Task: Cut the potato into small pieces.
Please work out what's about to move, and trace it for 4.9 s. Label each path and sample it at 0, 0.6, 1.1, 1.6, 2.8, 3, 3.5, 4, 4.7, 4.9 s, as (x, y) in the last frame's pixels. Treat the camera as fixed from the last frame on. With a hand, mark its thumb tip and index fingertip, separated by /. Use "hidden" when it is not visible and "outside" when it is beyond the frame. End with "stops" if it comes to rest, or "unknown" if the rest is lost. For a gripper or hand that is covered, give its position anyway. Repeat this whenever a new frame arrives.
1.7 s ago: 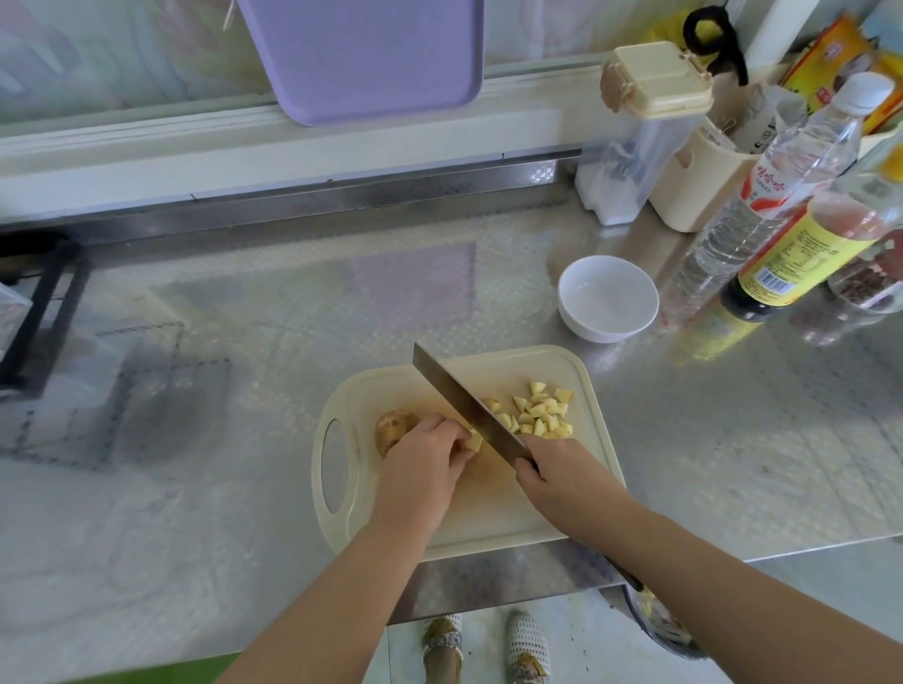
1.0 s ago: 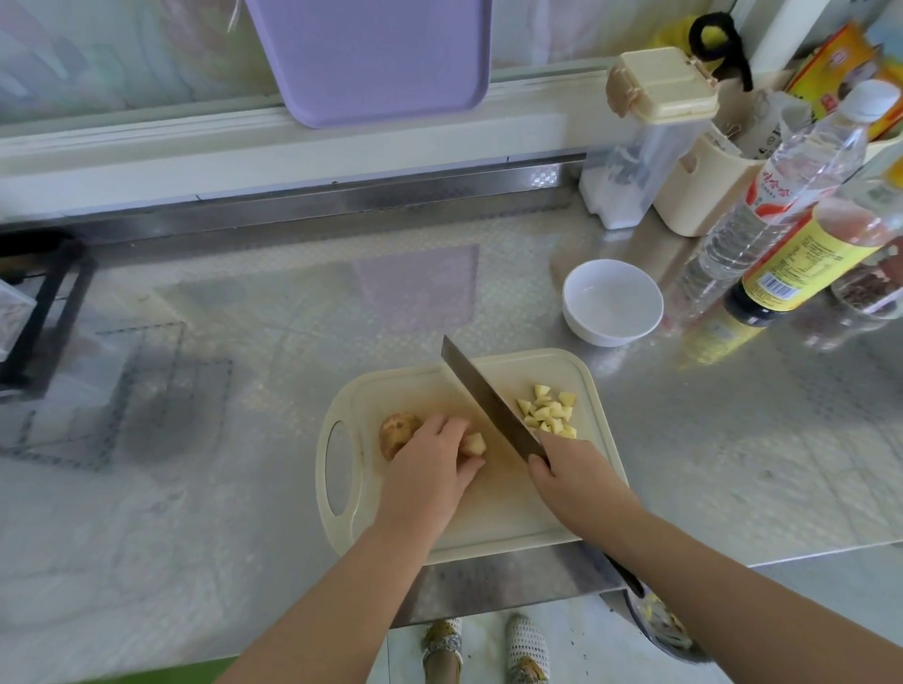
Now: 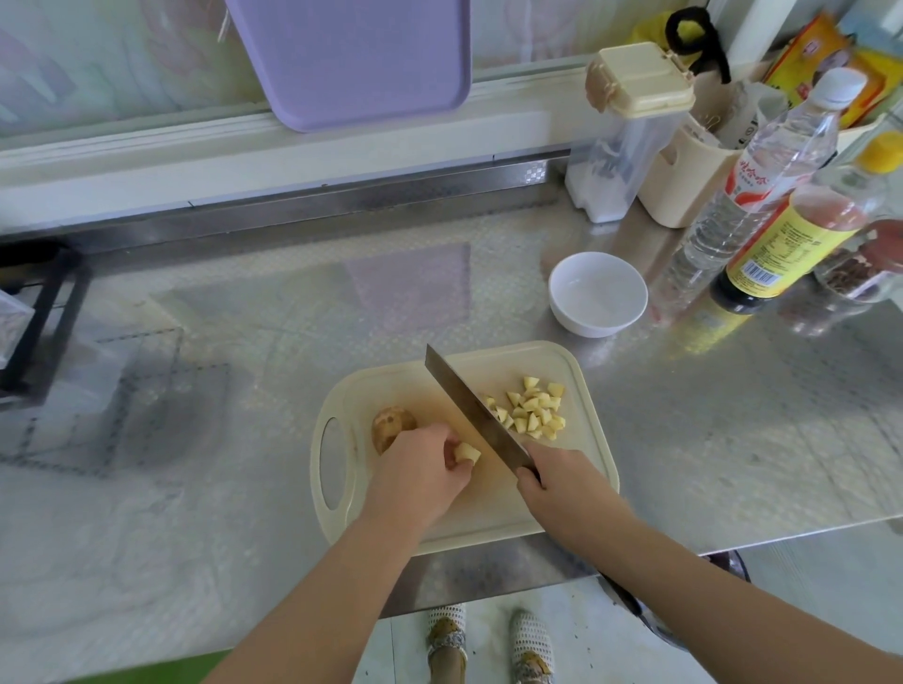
kitchen knife with black handle: (497, 436) (484, 448) (484, 421) (493, 433) (501, 433) (503, 433) (512, 433) (509, 444) (499, 452) (489, 449)
small peeled potato chunk: (466, 453) (466, 455) (462, 457) (453, 455) (470, 447) (470, 445) (476, 456) (484, 463) (479, 467) (477, 466)
left hand: (470, 458)/(463, 445) (464, 456)/(458, 455) (462, 456)/(457, 449) (450, 457)/(451, 440) (468, 447)/(466, 435) (479, 451)/(472, 436) (482, 466)/(484, 441) (485, 491)/(487, 480) (482, 471)/(473, 466) (483, 471)/(475, 471)
right hand: (524, 469)/(528, 490) (505, 479)/(503, 498) (503, 451)/(499, 459) (513, 462)/(513, 479) (525, 464)/(526, 482) (525, 464)/(525, 481) (533, 466)/(532, 483) (533, 477)/(534, 496) (522, 486)/(524, 504) (511, 479)/(512, 492)

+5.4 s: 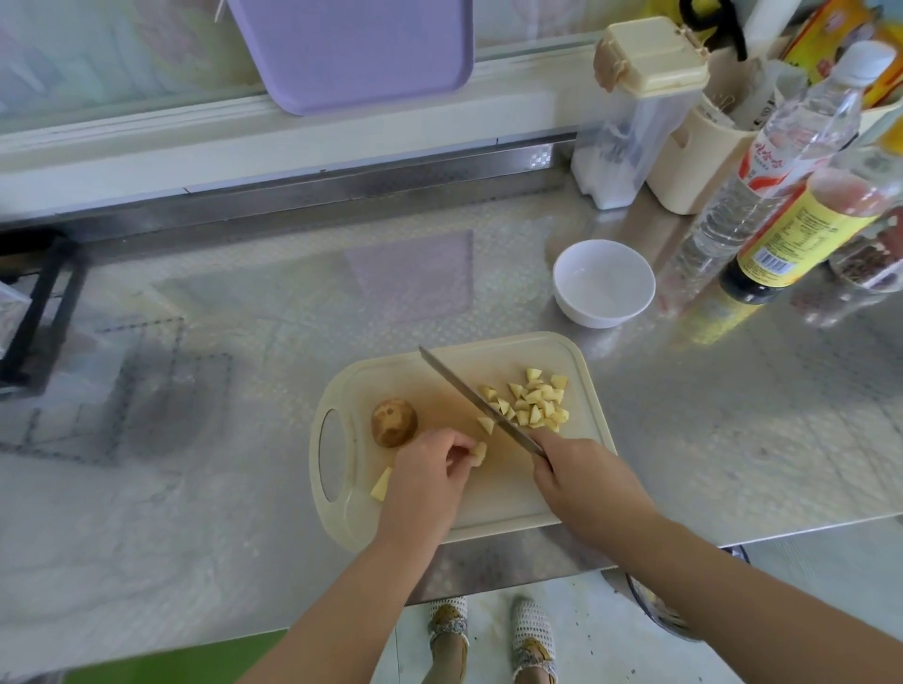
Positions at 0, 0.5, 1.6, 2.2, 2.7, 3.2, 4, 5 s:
kitchen knife with black handle: (508, 426) (513, 424) (483, 439) (493, 441) (490, 443) (507, 416) (515, 427) (495, 442)
left hand: (473, 459)/(477, 451) (475, 464)/(478, 453) (474, 466)/(463, 467) (477, 460)/(472, 451) (478, 460)/(471, 458) (478, 458)/(472, 449) (476, 450)/(472, 434) (482, 458)/(476, 453)
right hand: (536, 453)/(528, 454) (538, 458)/(539, 475) (508, 466)/(511, 479) (519, 472)/(522, 486) (518, 475)/(521, 494) (529, 445)/(532, 461) (538, 460)/(539, 479) (522, 478)/(523, 493)

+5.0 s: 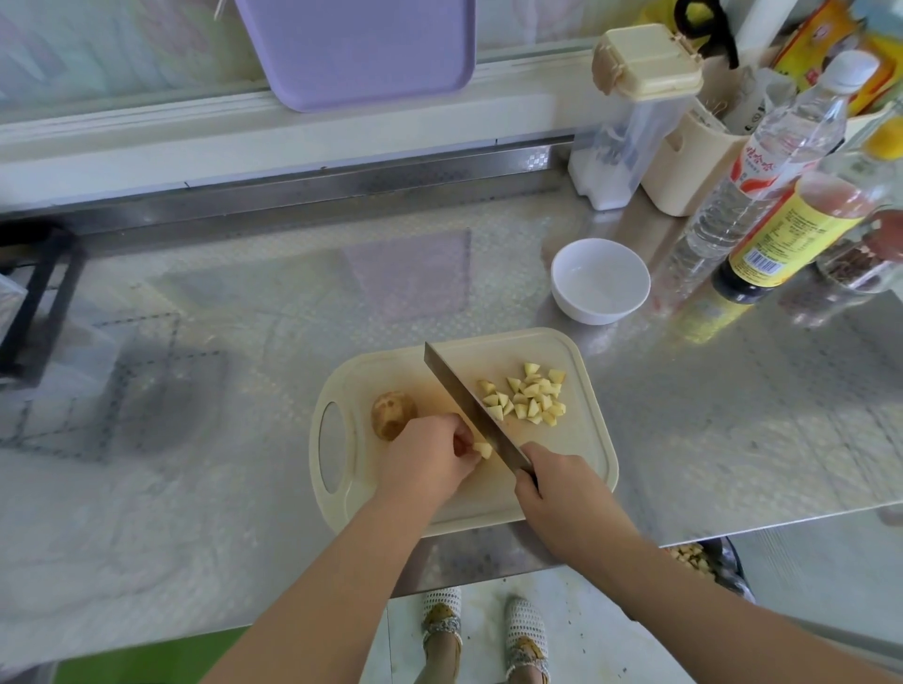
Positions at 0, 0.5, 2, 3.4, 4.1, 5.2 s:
kitchen knife with black handle: (494, 434) (486, 436) (546, 418) (501, 394) (489, 405) (497, 411)
peeled potato wedge: (379, 476) (379, 476) hidden (451, 430) (462, 417) (461, 428)
left hand: (480, 451)/(474, 446) (483, 451)/(473, 447) (535, 409)/(544, 399) (467, 438)/(457, 421) (469, 420)/(455, 408) (469, 428)/(456, 423)
right hand: (520, 470)/(521, 485) (512, 471)/(514, 485) (569, 431)/(564, 419) (522, 426)/(515, 424) (512, 432)/(509, 444) (518, 437)/(514, 448)

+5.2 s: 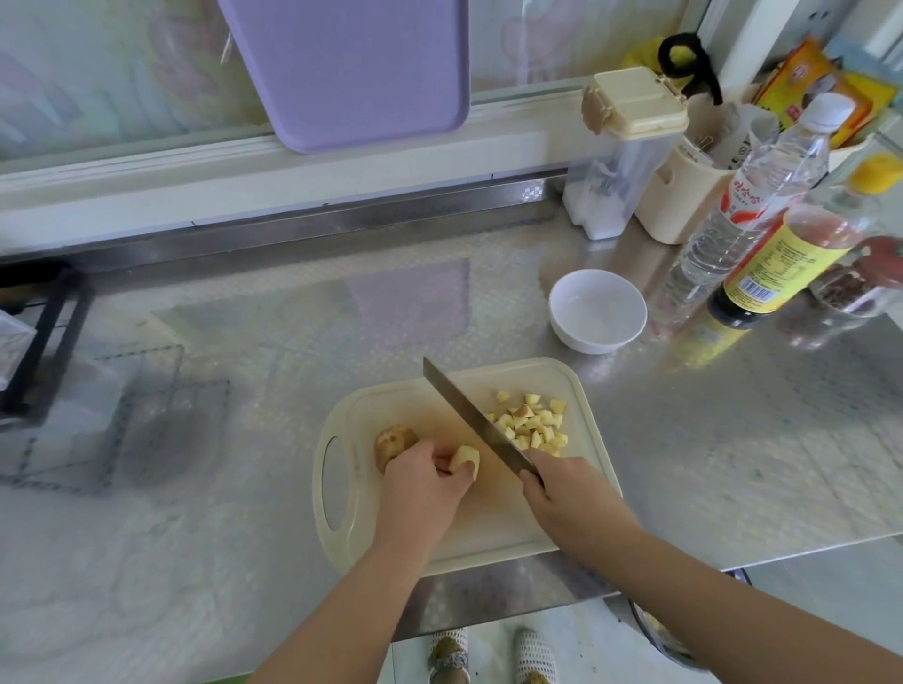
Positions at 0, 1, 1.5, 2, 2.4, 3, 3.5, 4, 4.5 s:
kitchen knife with black handle: (499, 443) (484, 455) (504, 458) (498, 469) (485, 461) (495, 456) (492, 462) (474, 451) (499, 457)
peeled potato wedge: (464, 461) (468, 464) (466, 474) (470, 471) (470, 473) (469, 469) (470, 470) (467, 472) (470, 480)
left hand: (472, 461)/(459, 456) (471, 463)/(463, 456) (473, 483)/(459, 465) (475, 476)/(469, 471) (473, 476)/(466, 473) (481, 480)/(469, 465) (477, 482)/(468, 473) (478, 482)/(462, 469) (477, 488)/(464, 495)
right hand: (522, 470)/(518, 480) (511, 476)/(512, 486) (530, 486)/(533, 510) (525, 497)/(525, 517) (510, 487)/(515, 503) (523, 483)/(523, 492) (521, 486)/(526, 507) (501, 473)/(498, 480) (525, 486)/(533, 511)

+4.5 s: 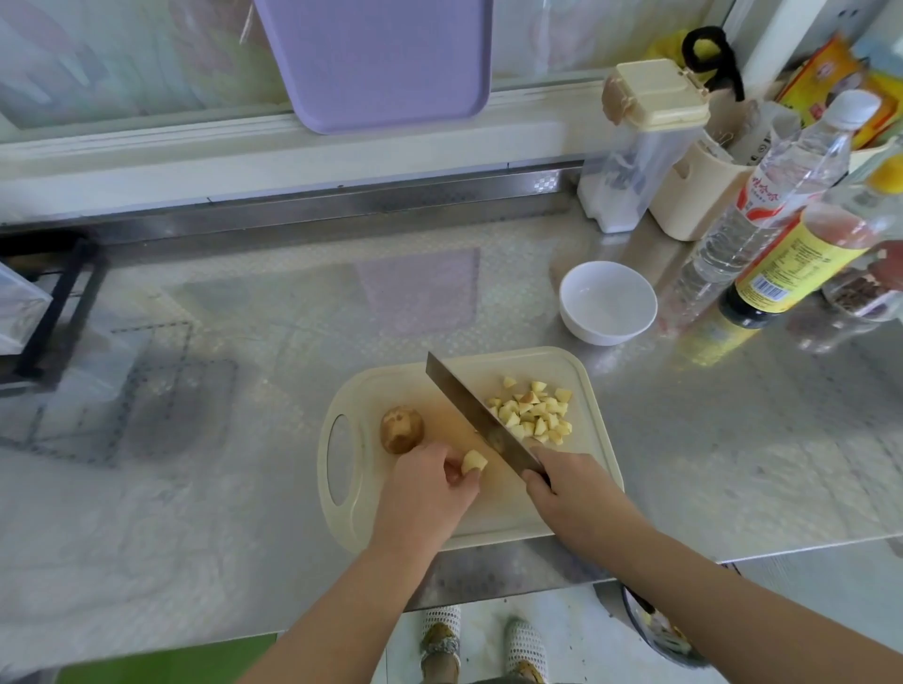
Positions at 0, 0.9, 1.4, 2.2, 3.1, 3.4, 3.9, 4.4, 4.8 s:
kitchen knife with black handle: (502, 441) (483, 449) (504, 441) (490, 454) (509, 425) (495, 443) (487, 450) (490, 427) (495, 436)
left hand: (480, 471)/(466, 477) (478, 462)/(463, 485) (465, 461)/(464, 454) (477, 468)/(465, 456) (467, 467)/(469, 450) (475, 463)/(470, 445) (475, 469)/(466, 463) (469, 467)/(466, 456) (450, 457)/(456, 445)
right hand: (528, 471)/(534, 495) (507, 477)/(510, 493) (529, 473)/(529, 489) (515, 491)/(519, 515) (532, 456)/(531, 471) (521, 475)/(524, 492) (512, 478)/(513, 494) (511, 456)/(512, 469) (520, 468)/(524, 486)

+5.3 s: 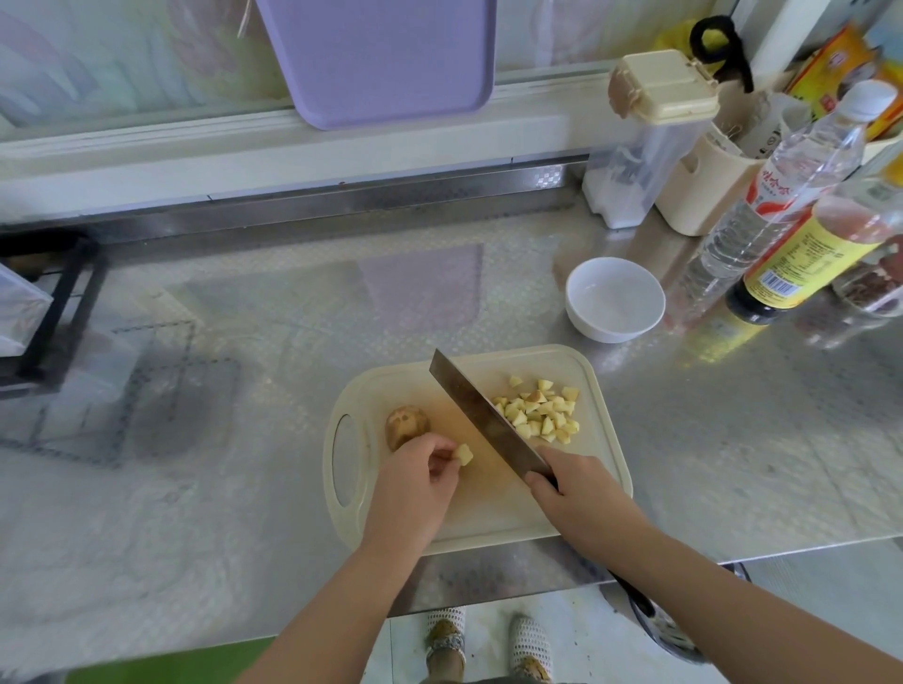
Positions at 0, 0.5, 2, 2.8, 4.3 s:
kitchen knife with black handle: (504, 439) (500, 446) (496, 468) (488, 455) (487, 461)
peeled potato wedge: (463, 454) (454, 468) (482, 475) stops
left hand: (458, 461)/(462, 451) (459, 478)/(454, 464) (480, 484)/(478, 475) stops
right hand: (530, 473)/(534, 494) (526, 479)/(533, 504) (528, 499)/(528, 515) (516, 487)/(515, 501) (514, 494)/(514, 507)

